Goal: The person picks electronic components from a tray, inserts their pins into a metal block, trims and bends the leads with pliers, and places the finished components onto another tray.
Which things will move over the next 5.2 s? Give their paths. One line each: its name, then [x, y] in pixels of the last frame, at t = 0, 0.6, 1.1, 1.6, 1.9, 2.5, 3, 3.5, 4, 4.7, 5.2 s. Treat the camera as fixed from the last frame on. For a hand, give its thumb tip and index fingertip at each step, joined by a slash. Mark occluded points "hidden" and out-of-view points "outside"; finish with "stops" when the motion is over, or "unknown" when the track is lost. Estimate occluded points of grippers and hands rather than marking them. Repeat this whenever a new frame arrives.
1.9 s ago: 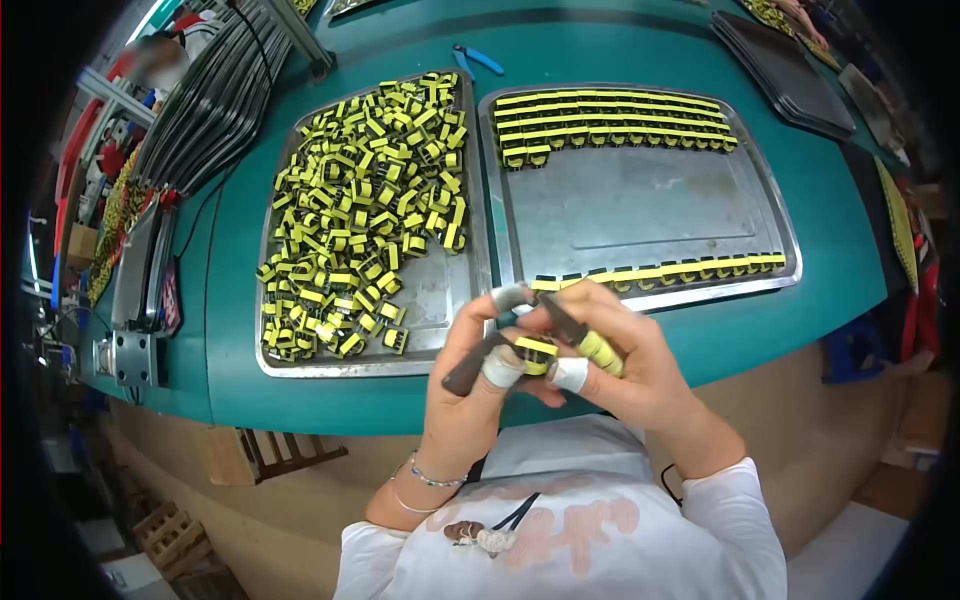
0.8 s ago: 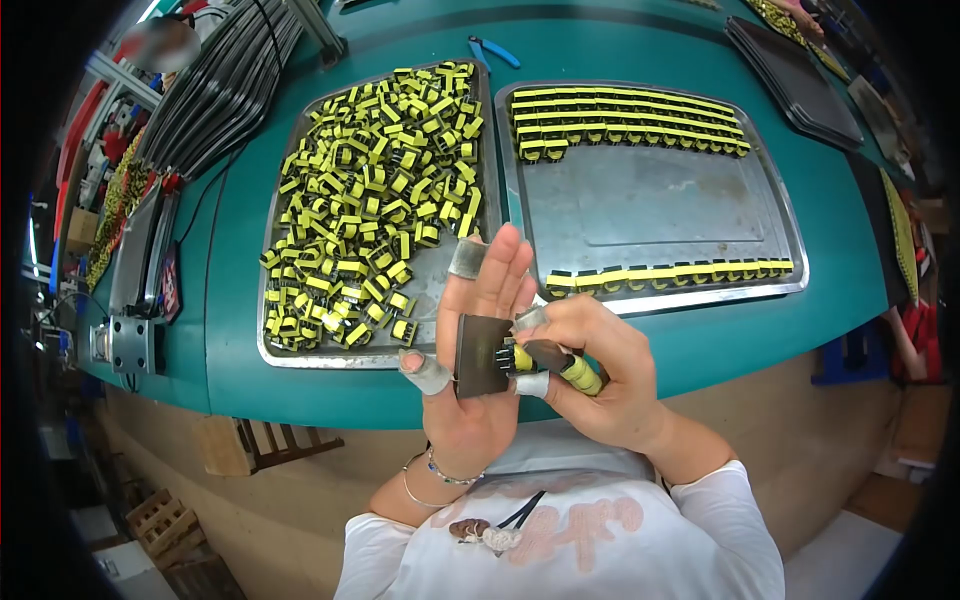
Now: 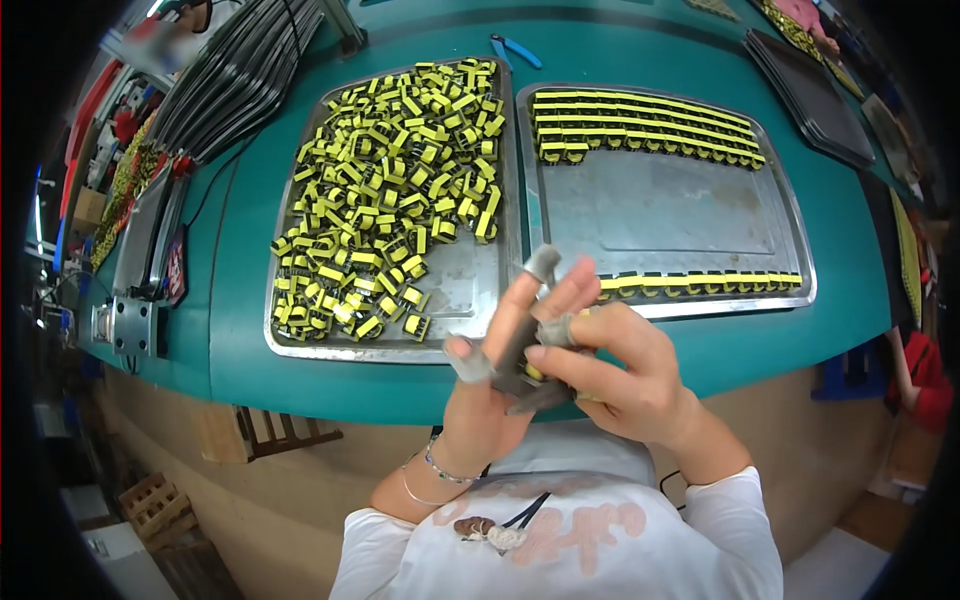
pliers with yellow-taped handles: [552, 393] [647, 347] [611, 148] [594, 145] [637, 136] [602, 319] [601, 329] [607, 342] [611, 341] [606, 342] [631, 327]
dark square metal block: [513, 357] [385, 362] [419, 358] [445, 354] [413, 334] [460, 330] [476, 336] [486, 344] [486, 356] [484, 357] [482, 347]
yellow and black component: [535, 367] [611, 322] [601, 156] stops
yellow and black component: [415, 325] [415, 325] [429, 316] [444, 307] [454, 301] [524, 320] [537, 324] [548, 340] [544, 329] [537, 327] [547, 335]
left hand: [464, 333]/[554, 259] [422, 337]/[430, 301] [421, 330]/[446, 303] [438, 328]/[460, 296] [448, 313]/[441, 278] [505, 322]/[524, 286] [527, 327]/[535, 293] [534, 341]/[545, 306] [551, 354]/[528, 308] [549, 350]/[522, 308] [527, 327]/[524, 283]
right hand: [561, 382]/[544, 357] [632, 330]/[618, 295] [620, 159]/[611, 137] [606, 155]/[598, 135] [628, 153]/[636, 134] [605, 338]/[599, 305] [611, 344]/[602, 311] [619, 345]/[612, 320] [614, 351]/[612, 323] [603, 358]/[606, 328] [594, 357]/[595, 317]

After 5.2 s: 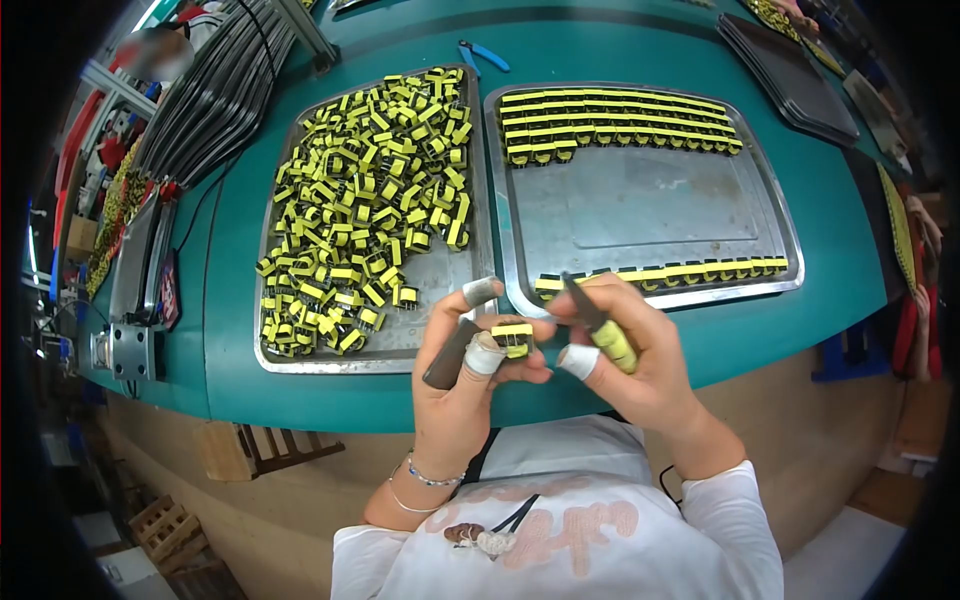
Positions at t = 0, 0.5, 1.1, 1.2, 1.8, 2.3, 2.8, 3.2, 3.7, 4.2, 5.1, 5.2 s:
pliers with yellow-taped handles: [600, 325] [577, 329] [538, 373] [546, 363] [551, 370] [541, 373] [539, 371] [535, 380] [540, 383] [546, 378] [527, 436] [527, 437]
dark square metal block: [450, 354] [431, 345] [462, 360] [466, 364] [464, 367] [471, 370] [475, 370] [475, 369] [471, 373] [479, 380] [501, 372] [499, 373]
yellow and black component: [513, 339] [526, 344] [486, 359] [492, 359] [494, 365] [492, 364] [495, 362] [496, 365] [493, 371] [499, 379] [505, 414] [502, 414]
left hand: [490, 332]/[491, 288] [337, 346]/[429, 268] [359, 380]/[451, 238] [364, 389]/[455, 238] [371, 379]/[447, 241] [377, 391]/[462, 246] [398, 386]/[476, 250] [396, 400]/[482, 253] [404, 424]/[471, 256] [375, 432]/[473, 249] [463, 358]/[527, 301] [453, 366]/[522, 303]
right hand: [563, 357]/[563, 317] [530, 366]/[532, 322] [526, 375]/[497, 340] [523, 379]/[505, 340] [530, 383]/[516, 350] [520, 390]/[507, 354] [529, 383]/[508, 356] [522, 388]/[506, 360] [519, 390]/[506, 360] [523, 392]/[511, 363] [531, 406]/[507, 394] [532, 410]/[512, 395]

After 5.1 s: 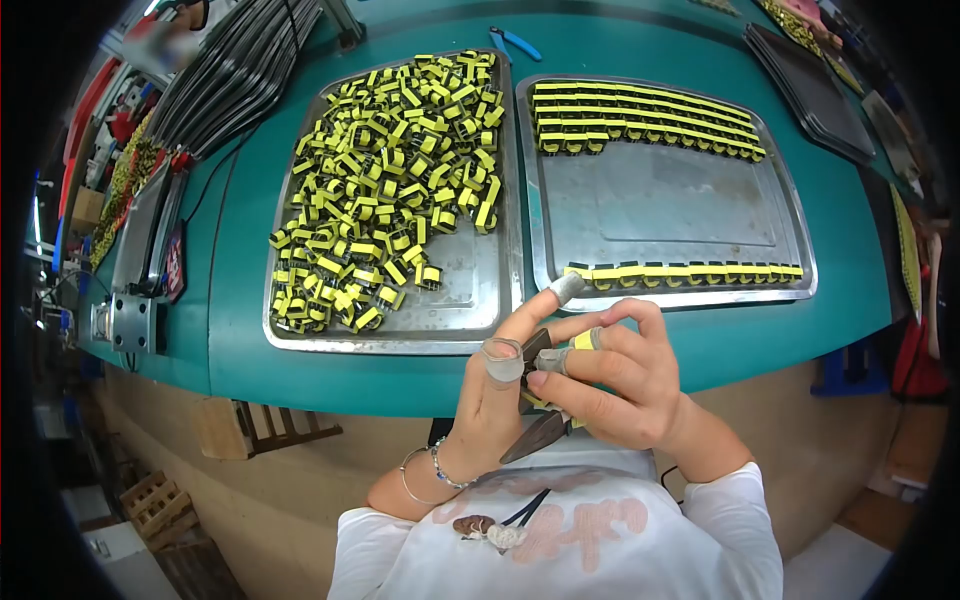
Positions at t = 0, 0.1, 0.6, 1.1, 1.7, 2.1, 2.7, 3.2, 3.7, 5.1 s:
pliers with yellow-taped handles: [555, 424] [555, 425] [550, 423] [665, 161] [616, 136] [625, 135] [601, 298] [608, 323] stops
dark square metal block: [533, 357] [532, 358] [533, 373] [464, 355] [384, 331] [417, 325] [466, 313] [488, 323] [483, 324] [496, 341]
yellow and black component: [540, 399] [537, 400] [537, 401] [648, 165] [617, 147] stops
yellow and black component: [429, 276] [429, 276] [429, 276] [429, 276] [415, 293] [471, 299] [523, 300] [546, 316] [537, 305] [541, 310]
left hand: [499, 339]/[559, 287] [488, 348]/[556, 288] [522, 347]/[562, 303] [415, 298]/[442, 269] [414, 308]/[413, 273] [461, 317]/[468, 262] [508, 294]/[539, 270] [536, 320]/[547, 291] [547, 324]/[532, 275] [562, 332]/[532, 286]
right hand: [559, 394]/[539, 379] [559, 398]/[543, 381] [548, 401]/[536, 377] [665, 177]/[662, 149] [625, 145]/[621, 129] [629, 147]/[632, 130] [607, 319]/[596, 284] [617, 326]/[610, 304] [610, 340]/[608, 307] [605, 337]/[617, 307]

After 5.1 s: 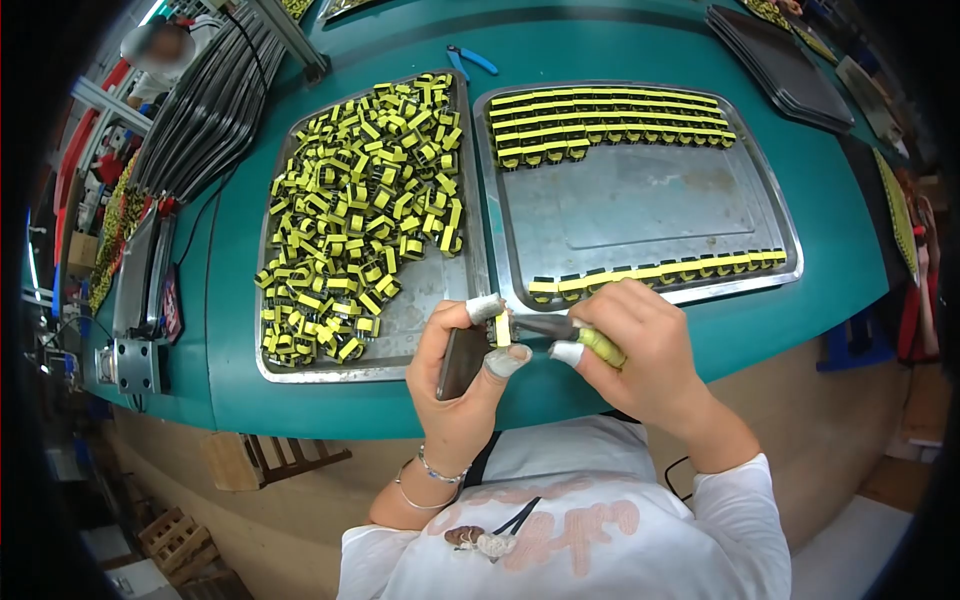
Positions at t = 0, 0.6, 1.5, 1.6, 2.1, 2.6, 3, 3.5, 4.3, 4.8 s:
pliers with yellow-taped handles: [578, 333] [582, 317] [533, 371] [534, 369] [531, 369] [510, 415] [561, 391] [613, 137] [599, 138] [591, 262]
dark square metal block: [461, 363] [445, 363] [466, 370] [467, 370] [474, 369] [482, 361] [412, 371] [388, 359] [417, 343] [408, 340]
yellow and black component: [501, 330] [542, 343] [491, 365] [493, 365] [495, 367] [514, 386] [530, 370] [604, 147] [598, 151] [594, 150]
yellow and black component: [366, 325] [366, 325] [366, 325] [366, 325] [366, 325] [366, 325] [366, 325] [391, 322] [430, 321] [465, 307]
left hand: [524, 349]/[492, 307] [379, 346]/[459, 293] [367, 396]/[449, 246] [371, 404]/[457, 247] [401, 384]/[476, 251] [424, 359]/[512, 275] [433, 333]/[419, 294] [377, 346]/[382, 310] [418, 344]/[423, 299] [453, 320]/[456, 273]
right hand: [572, 349]/[579, 318] [545, 358]/[534, 320] [522, 385]/[495, 345] [522, 383]/[499, 347] [518, 383]/[498, 353] [521, 392]/[494, 376] [556, 371]/[527, 345] [616, 153]/[616, 127] [607, 149]/[609, 134] [599, 287]/[583, 244]

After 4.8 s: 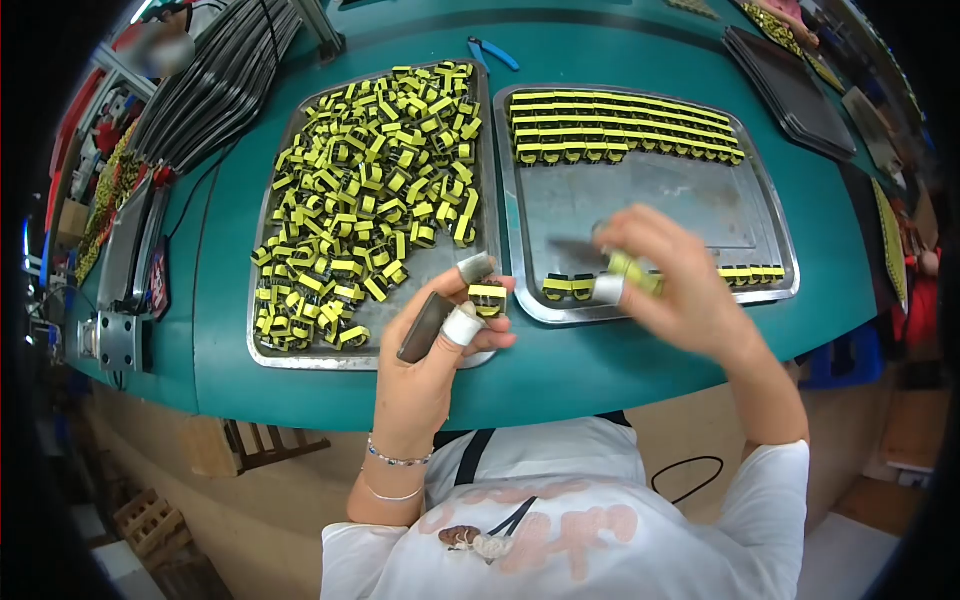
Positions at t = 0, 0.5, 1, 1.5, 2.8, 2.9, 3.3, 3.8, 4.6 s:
pliers with yellow-taped handles: [612, 262] [575, 320] [571, 330] [577, 330] [601, 312] [609, 314] [596, 325] [562, 355] [544, 369]
dark square metal block: [425, 328] [444, 337] [451, 340] [449, 349] [460, 354] [461, 351] [439, 353] [471, 348] [490, 358]
yellow and black component: [486, 298] [506, 320] [515, 328] [506, 320] [516, 322] [523, 330] [562, 342] [510, 345] [509, 355]
left hand: [476, 310]/[477, 263] [498, 327]/[504, 288] [504, 336]/[507, 298] [514, 340]/[491, 300] [515, 336]/[494, 290] [508, 334]/[501, 286] [463, 323]/[486, 291] [354, 350]/[467, 236] [399, 361]/[486, 243]
right hand: [618, 288]/[607, 244] [584, 333]/[572, 302] [585, 335]/[573, 313] [578, 345]/[577, 319] [583, 339]/[587, 303] [577, 340]/[578, 296] [564, 356]/[547, 308] [528, 364]/[517, 320] [531, 378]/[517, 340]

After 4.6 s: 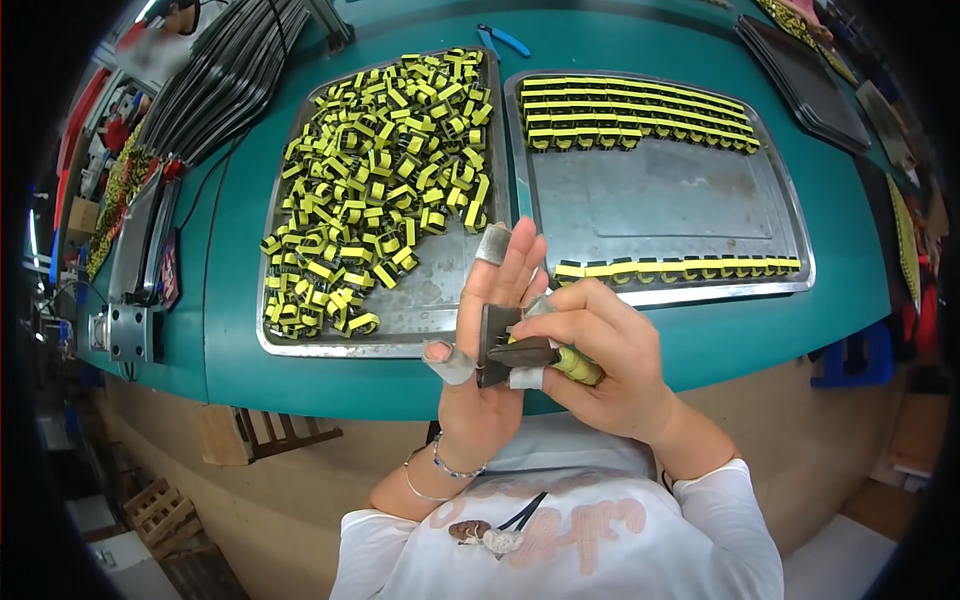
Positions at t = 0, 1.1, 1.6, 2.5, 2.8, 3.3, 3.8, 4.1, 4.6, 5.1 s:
pliers with yellow-taped handles: [554, 357] [549, 428] [548, 425] [669, 134] [653, 134] [778, 249] [811, 401] [721, 189] [674, 134] [708, 214]
dark square metal block: [498, 345] hidden [540, 335] [420, 299] [455, 329] [414, 350] [435, 346] [459, 335] [456, 339] [457, 313]
yellow and black component: [518, 342] hidden [537, 401] [658, 141] [652, 143] stops
yellow and black component: hidden hidden hidden [429, 279] [472, 294] [472, 296] [472, 296] [472, 296] [472, 296] [474, 284]
left hand: [402, 346]/[495, 227] [531, 340]/[558, 301] [520, 335]/[569, 297] [419, 302]/[408, 247] [448, 313]/[471, 262] [408, 323]/[432, 279] [434, 330]/[457, 282] [454, 325]/[471, 284] [451, 320]/[474, 271] [456, 308]/[462, 260]
right hand: [541, 367]/[527, 327] [549, 402]/[530, 380] [547, 398]/[526, 375] [672, 149]/[670, 123] [664, 145]/[656, 123] [760, 243]/[763, 228] [792, 391]/[798, 382] [719, 203]/[721, 177] [666, 147]/[668, 133] [695, 229]/[679, 223]

